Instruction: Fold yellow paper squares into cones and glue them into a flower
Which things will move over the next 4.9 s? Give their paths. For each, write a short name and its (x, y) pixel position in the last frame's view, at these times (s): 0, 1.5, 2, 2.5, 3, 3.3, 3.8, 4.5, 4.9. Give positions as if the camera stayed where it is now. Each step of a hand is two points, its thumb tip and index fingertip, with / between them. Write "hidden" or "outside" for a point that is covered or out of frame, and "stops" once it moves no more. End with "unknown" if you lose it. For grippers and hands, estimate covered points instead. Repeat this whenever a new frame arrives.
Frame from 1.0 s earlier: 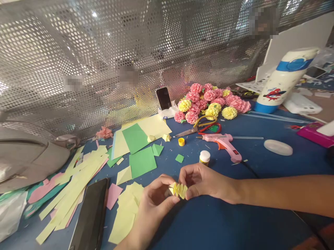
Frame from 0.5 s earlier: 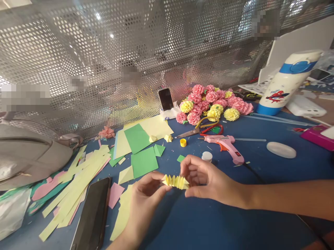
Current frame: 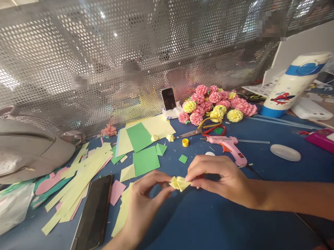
folded yellow paper flower: (180, 183) (181, 185) (181, 188) (182, 191) (187, 195) (190, 196) (190, 199) (188, 198) (189, 203)
left hand: (175, 187)/(174, 185) (176, 193)/(176, 183) (170, 184)/(174, 185) (170, 184)/(176, 187) (171, 191)/(180, 193) (173, 194)/(182, 195) (178, 196)/(183, 198) (180, 197)/(183, 196) (182, 201)/(185, 202)
right hand: (193, 184)/(188, 183) (192, 181)/(188, 184) (193, 185)/(186, 186) (196, 186)/(186, 191) (198, 187)/(192, 194) (197, 187)/(192, 192) (193, 189)/(191, 194) (193, 187)/(190, 192) (197, 196)/(189, 196)

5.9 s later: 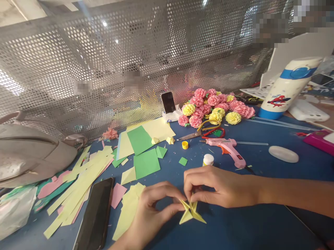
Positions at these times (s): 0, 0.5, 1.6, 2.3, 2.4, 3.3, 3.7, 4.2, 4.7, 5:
folded yellow paper flower: (191, 212) (193, 220) (193, 222) (191, 219) (192, 220) (204, 246) (195, 226) (190, 217) (187, 210) (189, 211)
left hand: (189, 207)/(189, 206) (192, 213)/(191, 213) (191, 222)/(190, 213) (187, 213)/(188, 216) (188, 215)/(190, 215) (208, 237)/(199, 234) (197, 221)/(190, 212) (186, 214)/(186, 216) (181, 206)/(186, 209) (180, 209)/(186, 211)
right hand: (191, 200)/(193, 205) (192, 212)/(191, 209) (196, 216)/(195, 217) (195, 212)/(193, 214) (195, 212)/(193, 214) (199, 247)/(205, 242) (198, 220)/(199, 223) (204, 216)/(201, 214) (208, 212)/(202, 213) (204, 215)/(207, 214)

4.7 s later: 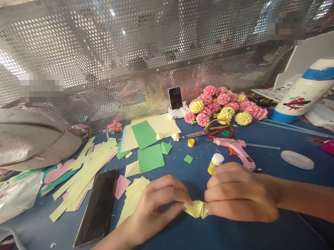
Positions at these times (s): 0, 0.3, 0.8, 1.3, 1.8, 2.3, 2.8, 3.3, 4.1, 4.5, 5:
folded yellow paper flower: (197, 209) (197, 209) (196, 208) (196, 206) (193, 201) (194, 198) (189, 190) (188, 197) (186, 186) (185, 187) (182, 186)
left hand: (190, 204)/(195, 207) (189, 206)/(195, 210) (187, 201)/(193, 206) (186, 198)/(196, 194) (187, 196)/(187, 197) (186, 192)/(189, 196) (184, 192)/(182, 178) (191, 198)/(191, 187) (189, 201)/(181, 172) (187, 199)/(181, 174) (189, 198)/(187, 179)
right hand: (221, 213)/(211, 213) (214, 215)/(216, 214) (214, 213)/(214, 213) (198, 196)/(202, 193) (201, 196)/(196, 195) (199, 192)/(199, 184) (198, 193)/(194, 188) (194, 191)/(193, 192) (190, 181)/(190, 182) (190, 185)/(188, 181) (191, 197)/(184, 182)

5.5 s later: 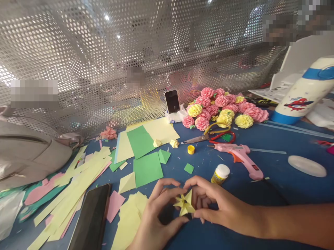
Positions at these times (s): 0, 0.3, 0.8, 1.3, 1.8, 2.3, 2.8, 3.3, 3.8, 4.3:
folded yellow paper flower: (185, 203) (186, 204) (186, 205) (185, 212) (184, 212) (184, 208) (186, 209) (192, 207) (189, 206) (185, 206)
left hand: (190, 216)/(189, 194) (191, 216)/(189, 192) (192, 219)/(188, 194) (196, 236)/(188, 199) (193, 222)/(188, 200) (193, 224)/(188, 195) (192, 218)/(179, 192) (189, 215)/(190, 213) (184, 211)/(183, 210) (172, 197)/(175, 198)
right hand: (194, 217)/(185, 194) (195, 218)/(185, 192) (195, 219)/(185, 191) (195, 217)/(188, 195) (196, 222)/(191, 202) (196, 213)/(191, 198) (196, 217)/(190, 200) (193, 216)/(186, 195) (193, 218)/(194, 204) (197, 233)/(196, 206)

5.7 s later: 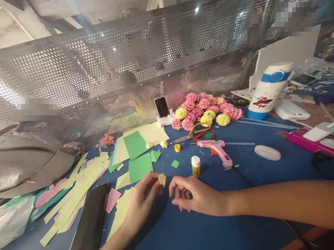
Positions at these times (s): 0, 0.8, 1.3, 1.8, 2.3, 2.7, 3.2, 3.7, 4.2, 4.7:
folded yellow paper flower: (162, 180) (169, 162) (167, 160) (167, 160) (166, 160) (163, 162) stops
yellow paper square: (117, 226) (117, 226) (117, 226) (117, 226) (117, 226) (117, 226) (128, 237) (183, 210) (186, 214) (187, 218)
left hand: (160, 181)/(164, 184) (170, 163)/(171, 162) (166, 163)/(169, 158) (165, 163)/(168, 158) (166, 162)/(168, 158) (131, 195)/(134, 194) (132, 227)/(129, 228) (175, 208)/(176, 207) (171, 235)/(183, 219) (172, 243)/(184, 225)
right hand: (173, 206)/(173, 198) (180, 217)/(174, 220) (182, 218)/(174, 221) (182, 218)/(175, 222) (182, 219)/(175, 223) (183, 220)/(176, 224) (177, 213)/(173, 213) (190, 201)/(190, 203) (194, 209)/(188, 211) (194, 208)/(191, 214)

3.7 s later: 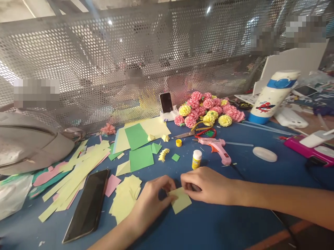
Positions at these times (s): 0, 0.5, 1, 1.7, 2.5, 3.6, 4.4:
yellow paper square: (180, 200) (177, 188) (175, 181) (172, 184) (170, 191) (178, 193) (175, 179)
left hand: (173, 197)/(174, 195) (169, 219)/(181, 206) (169, 227)/(181, 212) (171, 215)/(180, 212) (168, 219)/(178, 215) (175, 196)/(172, 196) (169, 201)/(178, 198)
right hand: (188, 191)/(188, 193) (192, 197)/(185, 200) (193, 196)/(188, 203) (187, 221)/(174, 200) (185, 227)/(170, 202) (182, 193)/(185, 194) (193, 200)/(183, 201)

